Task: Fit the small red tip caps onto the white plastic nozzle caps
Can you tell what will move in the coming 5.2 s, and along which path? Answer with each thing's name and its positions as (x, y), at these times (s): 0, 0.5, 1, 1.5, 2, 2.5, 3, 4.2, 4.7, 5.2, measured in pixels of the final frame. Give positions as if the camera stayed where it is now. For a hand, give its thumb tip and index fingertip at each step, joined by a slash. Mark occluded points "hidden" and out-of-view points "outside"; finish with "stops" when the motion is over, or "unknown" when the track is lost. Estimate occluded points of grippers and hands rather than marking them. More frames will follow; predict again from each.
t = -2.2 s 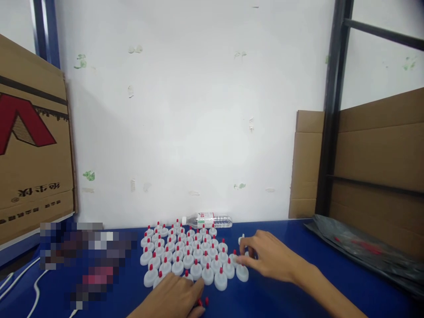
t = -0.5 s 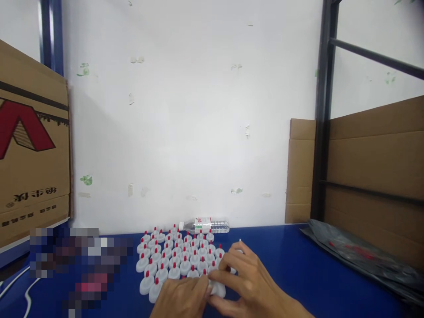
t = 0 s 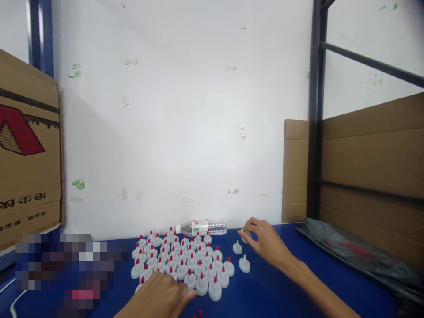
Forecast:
white plastic nozzle cap: (244, 235) (250, 255) stops
white plastic nozzle cap: (229, 268) (229, 268) (229, 269) (235, 251) (213, 290) (212, 273) (235, 255) (234, 262) hidden hidden
white plastic nozzle cap: (223, 279) (223, 279) (223, 279) (223, 279) (223, 279) (223, 279) (223, 279) (215, 301) (209, 274) (213, 298)
small red tip cap: (229, 260) (229, 260) (229, 261) (230, 252) (204, 305) (194, 315) outside hidden hidden hidden
left hand: (192, 291)/(181, 315) outside outside outside (207, 307)/(202, 296) (192, 292)/(192, 313) outside unknown
right hand: (241, 231)/(242, 237) (245, 246)/(246, 250) (229, 265)/(227, 265) (232, 250)/(228, 252) (213, 295)/(201, 293) (220, 272)/(211, 267) (229, 251)/(230, 255) (210, 303)/(203, 302) (217, 278)/(208, 275) (216, 293)/(201, 288)

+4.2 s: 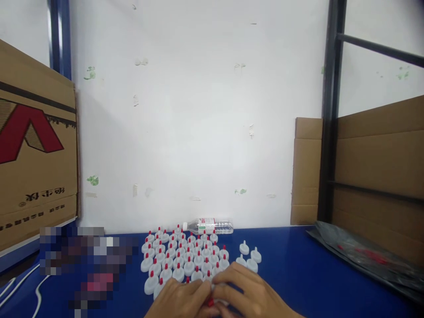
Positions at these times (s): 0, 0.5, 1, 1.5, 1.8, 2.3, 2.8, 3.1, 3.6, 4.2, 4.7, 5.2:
white plastic nozzle cap: (222, 299) (216, 271) (220, 295) (216, 272) (237, 248) (240, 264) hidden hidden hidden hidden hidden hidden
white plastic nozzle cap: (221, 289) (221, 289) (221, 289) (221, 289) (221, 289) (221, 289) (221, 289) (220, 292) (221, 277) (231, 265) (221, 295) (226, 292)
small red tip cap: (222, 278) (222, 278) (222, 278) (222, 278) (222, 278) (222, 278) (222, 278) (220, 282) (222, 280) (200, 296) (181, 309) hidden
right hand: (217, 300)/(210, 299) (224, 276)/(215, 272) (223, 291)/(209, 285) (220, 275)/(216, 278) (244, 246)/(240, 253) (232, 265)/(232, 264) (229, 275)/(228, 271) (223, 289)/(220, 285) (226, 285)/(219, 281) (231, 266)/(223, 268) (220, 287)/(222, 288) (227, 288)/(223, 290)

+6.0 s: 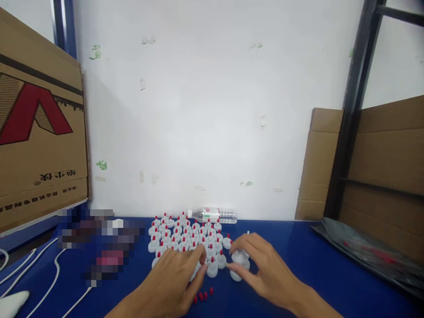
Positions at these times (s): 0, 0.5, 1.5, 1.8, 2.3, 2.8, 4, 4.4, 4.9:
white plastic nozzle cap: (221, 261) (217, 265) (229, 237) (231, 233) (246, 239) (246, 239) (246, 239) hidden hidden
white plastic nozzle cap: hidden hidden (221, 263) (221, 263) (221, 284) (233, 238) (232, 243) hidden hidden
white plastic nozzle cap: hidden hidden (211, 270) (211, 270) (211, 270) (211, 270) (220, 289) (247, 237) (243, 238)
left hand: (203, 267)/(204, 267) (208, 276)/(201, 293) (176, 312)/(178, 306) (183, 288)/(180, 298) (208, 289)/(208, 296) (188, 257)/(177, 280) (212, 283)/(208, 301) (203, 256)/(182, 276) (176, 303)/(169, 299)
right hand: (230, 267)/(230, 256) (233, 273)/(225, 272) (232, 249)/(222, 239) (238, 240)/(228, 230) (216, 302)/(223, 301) (238, 244)/(229, 235) (216, 311)/(218, 299) (242, 236)/(238, 232) (245, 233)/(236, 237)

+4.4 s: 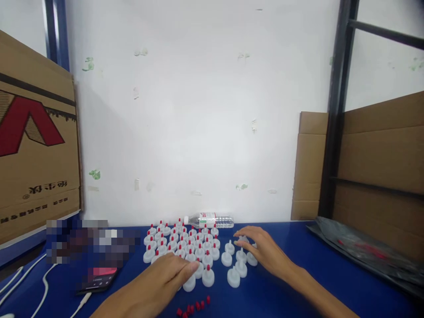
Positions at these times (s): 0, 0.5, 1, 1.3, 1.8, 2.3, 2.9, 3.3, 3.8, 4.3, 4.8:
white plastic nozzle cap: (208, 277) (208, 277) (208, 277) (213, 278) (216, 289) (213, 271) (246, 244) (245, 248) hidden hidden hidden
white plastic nozzle cap: hidden hidden hidden hidden hidden hidden (207, 261) (207, 261) (207, 261) (204, 269) (216, 290)
small red tip cap: (208, 268) (208, 268) (208, 268) (210, 266) (208, 288) hidden hidden hidden hidden hidden hidden
left hand: (198, 263)/(177, 285) (172, 315)/(165, 311) (192, 268)/(178, 294) (199, 271)/(195, 283) (207, 297)/(203, 289) (205, 256)/(192, 286) (166, 304)/(163, 301) outside (182, 267)/(178, 266) (200, 263)/(199, 271) (202, 287)/(205, 297)
right hand: (238, 241)/(234, 237) (240, 237)/(233, 241) (224, 275)/(210, 267) (213, 299)/(204, 283) (212, 307)/(218, 305) (224, 280)/(215, 287) (242, 238)/(244, 249) (241, 242)/(244, 253) (238, 245)/(237, 255) (214, 306)/(210, 262) (212, 297)/(205, 279)

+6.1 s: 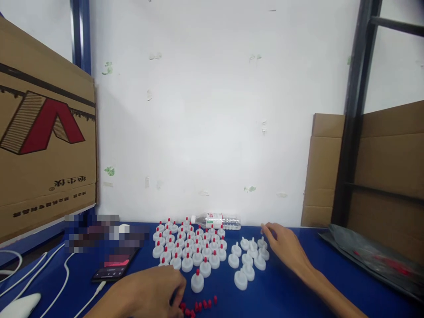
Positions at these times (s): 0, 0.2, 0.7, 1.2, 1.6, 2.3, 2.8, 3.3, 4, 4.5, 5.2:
white plastic nozzle cap: (197, 283) (197, 283) (222, 271) (226, 281) (264, 226) (274, 230) (260, 236) hidden hidden hidden hidden
white plastic nozzle cap: (205, 269) (205, 269) (205, 269) (205, 269) (205, 269) (205, 269) (205, 269) (206, 269) (228, 281) (267, 228) (265, 241)
left hand: (174, 317)/(170, 317) (189, 273)/(189, 286) (212, 269)/(221, 271) (210, 273)/(209, 292) (201, 264)/(193, 285) (197, 278)/(203, 284) (206, 273)/(201, 285) (201, 265)/(211, 262) (222, 277)/(218, 278) (207, 265)/(205, 273) (204, 272)/(199, 284)
right hand: (263, 225)/(264, 236) (254, 232)/(253, 242) (218, 305)/(219, 258) (231, 280)/(218, 265) (261, 229)/(259, 225) (264, 225)/(266, 229) (261, 227)/(255, 232) (261, 224)/(253, 229) (218, 294)/(218, 282) (264, 225)/(264, 227) (262, 224)/(255, 232)

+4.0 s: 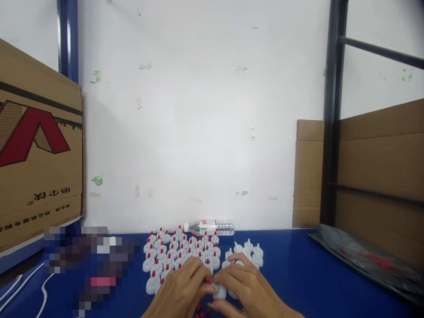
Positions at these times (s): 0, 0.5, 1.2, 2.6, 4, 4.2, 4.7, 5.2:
white plastic nozzle cap: (219, 291) (259, 232) (257, 245) hidden hidden hidden hidden hidden
white plastic nozzle cap: hidden (208, 269) (208, 269) (208, 269) (208, 269) (208, 269) (198, 286) (217, 279)
small red tip cap: hidden (208, 261) (208, 261) (208, 261) (208, 261) (208, 261) (208, 268) (208, 276)
left hand: (213, 287)/(210, 288) (199, 275)/(197, 283) (196, 283)/(192, 296) (195, 288)/(193, 298) (189, 265)/(196, 267) (187, 270)/(210, 246) (197, 276)/(206, 278) (216, 279)/(208, 279)
right hand: (209, 305)/(209, 292) (256, 229)/(256, 231) (254, 228)/(247, 237) (244, 247)/(243, 252) (243, 243)/(236, 247) (243, 241)/(238, 248) (242, 243)/(239, 253) (211, 293)/(208, 281)

